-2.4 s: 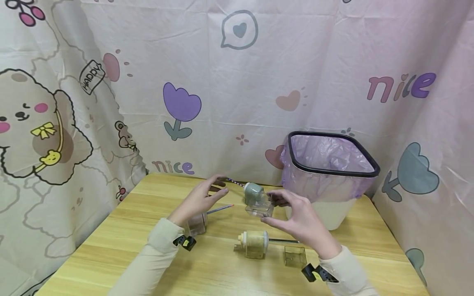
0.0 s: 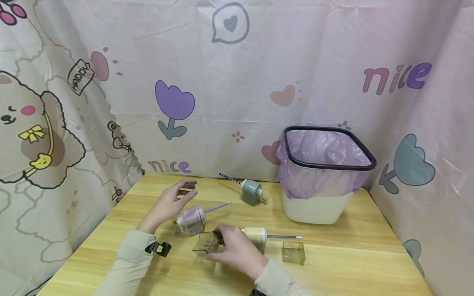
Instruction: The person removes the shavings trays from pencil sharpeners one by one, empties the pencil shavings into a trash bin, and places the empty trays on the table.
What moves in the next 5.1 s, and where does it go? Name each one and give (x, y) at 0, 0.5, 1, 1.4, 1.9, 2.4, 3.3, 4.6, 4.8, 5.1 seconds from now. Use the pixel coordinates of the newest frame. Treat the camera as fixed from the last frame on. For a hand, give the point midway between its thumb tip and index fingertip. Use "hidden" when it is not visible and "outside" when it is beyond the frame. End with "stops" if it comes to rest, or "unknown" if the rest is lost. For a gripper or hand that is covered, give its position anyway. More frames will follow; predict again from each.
left hand: (190, 188) (192, 185) (198, 183) (205, 181) (214, 180) (226, 179) (247, 181) (254, 189) stops
right hand: (203, 249) (202, 257) (205, 261) (207, 263) (209, 262) (211, 262) (257, 246) (305, 223) stops

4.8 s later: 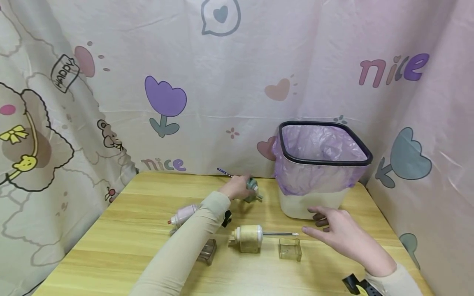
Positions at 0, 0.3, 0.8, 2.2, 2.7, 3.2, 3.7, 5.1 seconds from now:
green sharpener with blue pencil: (250, 190) (250, 190) (250, 194) (249, 199) (248, 199) (245, 197) (242, 194) (232, 178)
left hand: (250, 186) (251, 185) (251, 188) (254, 198) (250, 194) (240, 199) (236, 194) (225, 178)

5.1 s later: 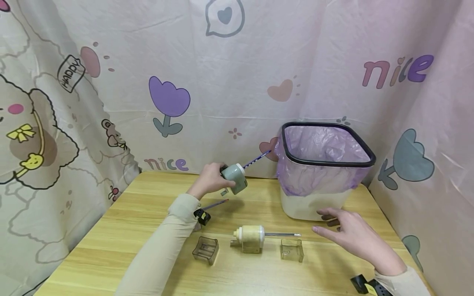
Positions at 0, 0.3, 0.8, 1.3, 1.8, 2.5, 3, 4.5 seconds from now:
green sharpener with blue pencil: (235, 178) (233, 176) (231, 173) (230, 171) (233, 171) (243, 176) (252, 181) (275, 194)
left hand: (227, 178) (225, 176) (222, 173) (222, 171) (225, 172) (236, 176) (246, 182) (269, 195)
right hand: (311, 223) (311, 223) (310, 222) (307, 221) (305, 217) (301, 212) (295, 210) (280, 204)

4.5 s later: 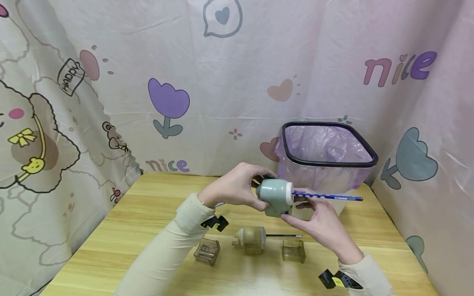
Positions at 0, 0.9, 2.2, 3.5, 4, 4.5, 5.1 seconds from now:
green sharpener with blue pencil: (276, 196) (273, 199) (254, 192) (251, 202) (255, 206) stops
gray translucent shavings tray: (285, 210) (285, 214) (292, 205) (302, 209) (310, 204) (317, 200) (319, 199)
left hand: (269, 196) (267, 200) (249, 192) (246, 203) (249, 206) stops
right hand: (281, 206) (280, 210) (295, 209) (306, 211) (314, 207) (322, 204) (324, 203)

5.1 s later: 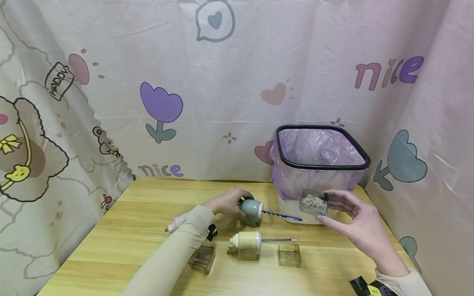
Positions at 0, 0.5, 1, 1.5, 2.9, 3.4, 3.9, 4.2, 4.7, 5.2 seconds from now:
gray translucent shavings tray: (314, 202) (319, 199) (332, 188) (341, 171) (333, 142) (331, 142) (329, 143) (329, 141) (328, 142) (326, 143)
left hand: (246, 211) (248, 204) (264, 174) (279, 159) (284, 160) unknown
right hand: (319, 206) (323, 203) (338, 192) (348, 176) (337, 141) (332, 142) (329, 143) stops

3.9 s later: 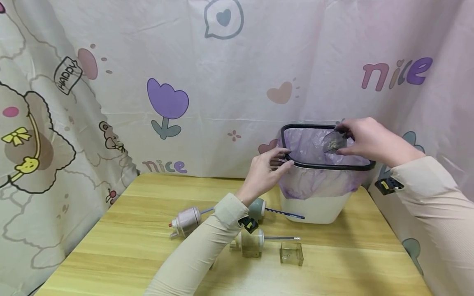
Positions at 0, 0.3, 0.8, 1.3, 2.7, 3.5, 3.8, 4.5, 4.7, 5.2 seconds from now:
gray translucent shavings tray: (335, 142) (334, 141) (334, 141) (331, 143) (339, 142) (347, 159) (347, 176) (342, 201) (336, 208) (329, 224)
left hand: (290, 158) (290, 158) (289, 158) (288, 158) (285, 161) (284, 162) (282, 163) (273, 166) (270, 168) (262, 172)
right hand: (335, 142) (333, 141) (334, 142) (332, 139) (340, 141) (353, 165) (355, 182) (346, 207) (342, 213) (332, 230)

